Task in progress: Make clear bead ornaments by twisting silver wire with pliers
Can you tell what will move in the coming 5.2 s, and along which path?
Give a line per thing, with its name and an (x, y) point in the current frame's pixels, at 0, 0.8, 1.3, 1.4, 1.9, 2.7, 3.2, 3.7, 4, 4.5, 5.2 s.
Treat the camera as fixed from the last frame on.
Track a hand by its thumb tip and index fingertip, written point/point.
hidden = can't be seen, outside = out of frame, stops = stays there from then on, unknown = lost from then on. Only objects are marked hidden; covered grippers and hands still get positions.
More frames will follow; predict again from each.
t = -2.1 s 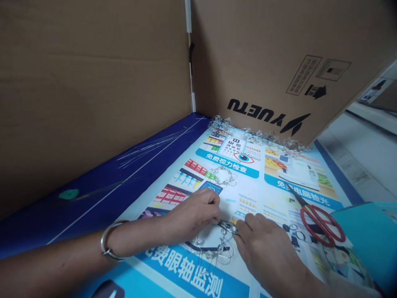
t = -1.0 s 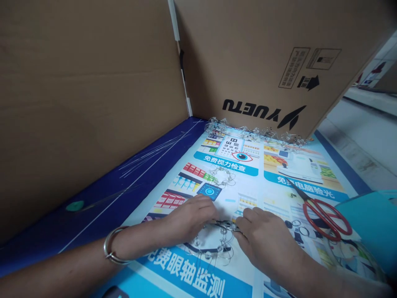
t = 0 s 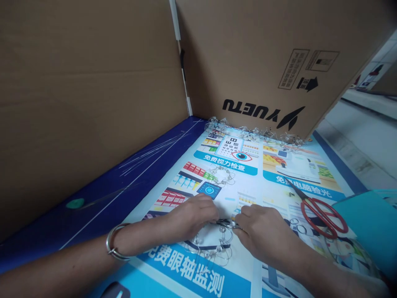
yellow-handled pliers: (233, 225) (235, 228) (238, 232) (243, 230) (237, 229) (233, 231) (233, 232) (233, 231) (232, 232) (232, 233) (235, 235)
clear bead and silver wire ring ornament: (211, 238) (212, 236) (211, 238) (211, 238) (210, 243) (209, 247) stops
left hand: (210, 218)/(214, 225) (210, 218)/(215, 226) (210, 219)/(215, 225) (211, 219)/(215, 225) (213, 221)/(217, 229) (212, 224)/(214, 231) (210, 224)/(211, 231) (211, 223)/(211, 231) (209, 224)/(209, 231) (208, 226)/(210, 231) (212, 226)/(213, 232)
right hand: (237, 227)/(241, 232) (241, 231)/(242, 235) (243, 234)/(245, 239) (247, 232)/(249, 236) (240, 233)/(243, 235) (242, 236)/(243, 238) (247, 236)/(242, 239) (244, 236)/(242, 239) (247, 239)/(243, 239) (249, 242)/(243, 244) (248, 242)/(246, 246)

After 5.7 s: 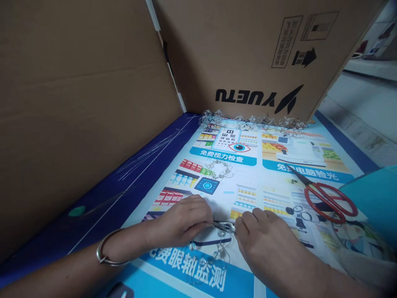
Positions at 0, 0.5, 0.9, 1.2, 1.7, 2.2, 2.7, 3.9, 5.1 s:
yellow-handled pliers: (233, 228) (232, 226) (231, 227) (232, 227) (231, 229) (232, 230) (232, 230) (231, 230) (237, 238)
clear bead and silver wire ring ornament: (208, 242) (209, 246) (209, 246) (209, 246) (210, 246) (210, 246) (210, 246) (209, 246) (207, 232)
left hand: (208, 223)/(209, 228) (209, 223)/(209, 228) (207, 222)/(209, 227) (208, 221)/(210, 226) (209, 219)/(209, 226) (208, 221)/(210, 227) (209, 221)/(210, 226) (208, 221)/(209, 226) (204, 213)/(207, 217)
right hand: (248, 233)/(244, 238) (247, 226)/(241, 220) (249, 230)/(237, 218) (250, 232)/(239, 219) (249, 236)/(241, 230) (250, 237)/(243, 232) (245, 235)/(243, 231) (247, 238)/(242, 235) (243, 245)/(239, 232)

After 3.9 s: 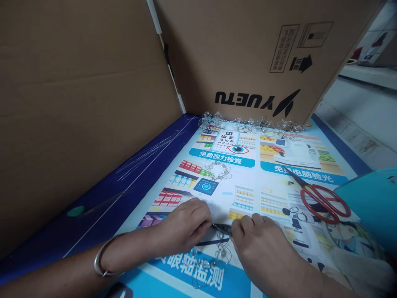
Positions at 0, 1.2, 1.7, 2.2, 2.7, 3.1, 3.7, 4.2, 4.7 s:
yellow-handled pliers: (230, 230) (235, 238) (239, 232) (233, 232) (232, 226) (232, 225) (235, 234) (240, 226) (236, 230)
clear bead and silver wire ring ornament: (208, 246) (205, 232) (205, 236) (201, 238) (202, 237) (203, 237) (199, 233) (201, 235) (207, 238)
left hand: (207, 221)/(208, 227) (203, 213)/(205, 217) (199, 216)/(206, 216) (207, 215)/(206, 219) (210, 223)/(210, 228) (210, 222)/(209, 231) (209, 219)/(204, 224) (206, 216)/(202, 224) (208, 217)/(206, 225)
right hand: (244, 238)/(240, 235) (241, 244)/(237, 232) (244, 238)/(243, 231) (240, 233)/(238, 230) (237, 230)/(237, 228) (238, 230)/(238, 228) (242, 238)/(240, 233) (247, 229)/(245, 225) (241, 235)/(239, 229)

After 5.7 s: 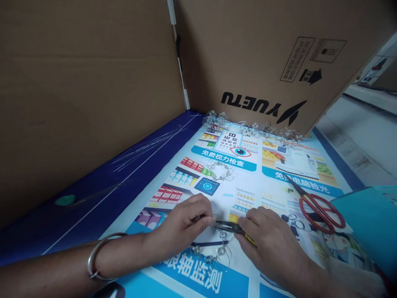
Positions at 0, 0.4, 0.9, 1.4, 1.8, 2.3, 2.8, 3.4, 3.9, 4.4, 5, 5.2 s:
yellow-handled pliers: (238, 228) (237, 229) (236, 229) (235, 229) (235, 230) (238, 229) (237, 231) (237, 232) (237, 232) (237, 231) (246, 223) (245, 223)
left hand: (213, 216)/(209, 226) (213, 217)/(210, 227) (213, 219)/(212, 227) (212, 222)/(210, 232) (214, 225)/(211, 236) (215, 222)/(212, 227) (215, 225)/(214, 231) (216, 229)/(213, 235) (216, 230)/(214, 238) (215, 228)/(213, 236) (213, 215)/(213, 222) (214, 218)/(214, 222)
right hand: (241, 233)/(240, 232) (238, 234)/(238, 230) (238, 234)/(238, 230) (239, 233)/(240, 235) (239, 235)/(242, 239) (240, 233)/(244, 235) (239, 236)/(243, 237) (239, 238)/(242, 239) (238, 239)/(243, 239) (240, 236)/(243, 239) (248, 229)/(247, 227) (247, 228)/(246, 227)

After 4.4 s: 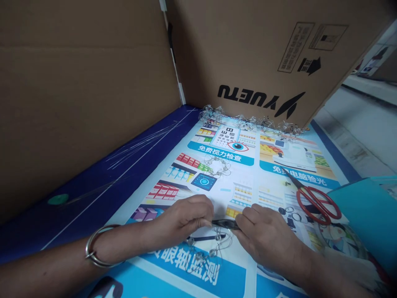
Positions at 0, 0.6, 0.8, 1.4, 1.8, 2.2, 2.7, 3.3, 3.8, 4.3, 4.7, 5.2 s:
yellow-handled pliers: (234, 224) (243, 216) (242, 216) (248, 215) (250, 227) (244, 226) (246, 215) (247, 217) (247, 217) (249, 218) (248, 219) (247, 205)
clear bead and silver wire ring ornament: (205, 238) (206, 230) (206, 230) (206, 225) (201, 229) (199, 232) (201, 229) (210, 239) (211, 232) (210, 231) (201, 226) (201, 226)
left hand: (211, 222)/(209, 230) (210, 210)/(210, 217) (210, 212)/(210, 217) (197, 198)/(204, 198) (175, 216)/(183, 209) (178, 233)/(187, 220) (172, 227)/(182, 216) (221, 295)/(236, 243) (219, 270)/(233, 239) (218, 282)/(232, 240) (190, 202)/(199, 192) (179, 193)/(188, 191)
right hand: (237, 230)/(241, 232) (245, 222)/(244, 221) (244, 222)/(244, 221) (250, 221)/(248, 216) (254, 233)/(253, 230) (246, 233)/(244, 224) (248, 223)/(247, 212) (247, 225)/(246, 215) (248, 225)/(246, 213) (251, 227)/(250, 218) (252, 225)/(248, 216) (250, 213)/(246, 201)

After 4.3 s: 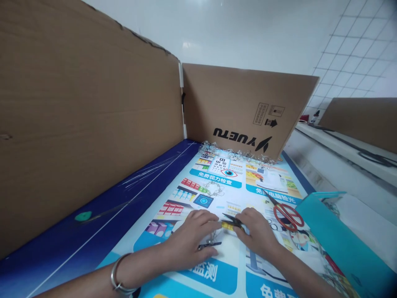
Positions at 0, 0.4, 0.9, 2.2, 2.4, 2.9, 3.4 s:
yellow-handled pliers: (236, 222) (236, 222) (235, 212) (245, 208) (260, 205) (262, 204) (244, 206)
clear bead and silver wire ring ornament: (209, 237) (202, 234) (202, 234) (207, 229) (220, 211) (236, 198) (236, 198)
left hand: (218, 254)/(226, 228) (200, 206)/(205, 200) (193, 200)/(198, 200) (203, 213)/(201, 218) (216, 201)/(214, 205) (228, 185)/(228, 184) (208, 194)/(214, 188)
right hand: (238, 227)/(237, 222) (238, 226)/(236, 220) (237, 218)/(234, 210) (245, 212)/(246, 204) (255, 208)/(257, 200) (263, 206)/(260, 199) (246, 212)/(243, 204)

